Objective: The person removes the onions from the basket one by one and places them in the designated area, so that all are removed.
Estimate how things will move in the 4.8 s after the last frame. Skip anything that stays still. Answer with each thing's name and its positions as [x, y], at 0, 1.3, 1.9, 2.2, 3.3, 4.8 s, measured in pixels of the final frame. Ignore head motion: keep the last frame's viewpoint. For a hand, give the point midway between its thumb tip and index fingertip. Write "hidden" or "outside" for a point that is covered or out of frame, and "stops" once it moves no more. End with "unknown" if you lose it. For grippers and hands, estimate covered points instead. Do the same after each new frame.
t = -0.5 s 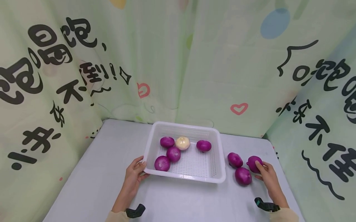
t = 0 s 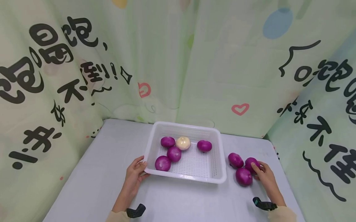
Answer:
right hand: [259, 160] [257, 160] [262, 160] [264, 160] [236, 142] [206, 143]

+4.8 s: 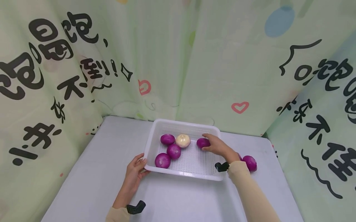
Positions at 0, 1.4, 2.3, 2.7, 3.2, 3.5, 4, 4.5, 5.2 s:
purple onion: [203, 143] [201, 147] [199, 144] [199, 143] [200, 144] [201, 145] [205, 146] [217, 149] [244, 159]
right hand: [206, 141] [202, 147] [201, 142] [202, 139] [204, 139] [206, 140] [211, 139] [224, 143] [256, 153]

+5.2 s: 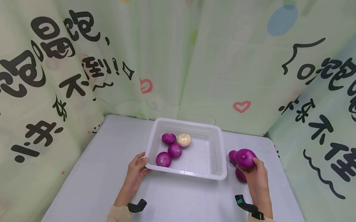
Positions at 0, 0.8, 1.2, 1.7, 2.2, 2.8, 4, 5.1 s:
purple onion: [245, 158] [265, 173] [267, 178] [264, 180] [263, 183] [261, 180] [260, 178] hidden
right hand: [257, 152] [276, 168] [276, 172] [273, 175] [272, 179] [270, 176] [270, 177] [253, 162]

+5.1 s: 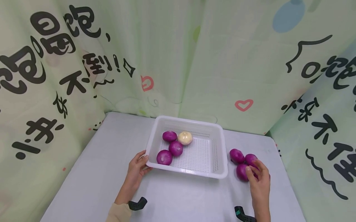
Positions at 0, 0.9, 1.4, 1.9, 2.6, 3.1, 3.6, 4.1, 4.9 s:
right hand: [255, 161] [217, 158] [199, 157] [181, 154] [173, 153] [171, 154] [168, 154] [165, 154] [164, 153]

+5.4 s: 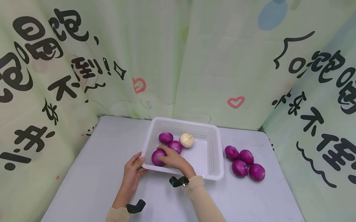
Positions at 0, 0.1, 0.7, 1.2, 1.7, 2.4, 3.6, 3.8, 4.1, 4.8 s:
large purple onion: [159, 158] [160, 157] [168, 151] [175, 150] [191, 157] [209, 167] [247, 182] [249, 182] stops
right hand: [163, 151] [164, 151] [173, 144] [182, 144] [197, 150] [216, 159] [256, 178] [260, 179] stops

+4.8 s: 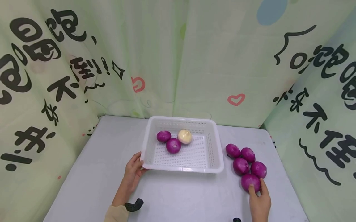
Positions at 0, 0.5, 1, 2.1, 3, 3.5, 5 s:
right hand: [261, 179] [264, 180] [270, 181] [244, 159] [217, 146] [204, 141] [188, 139]

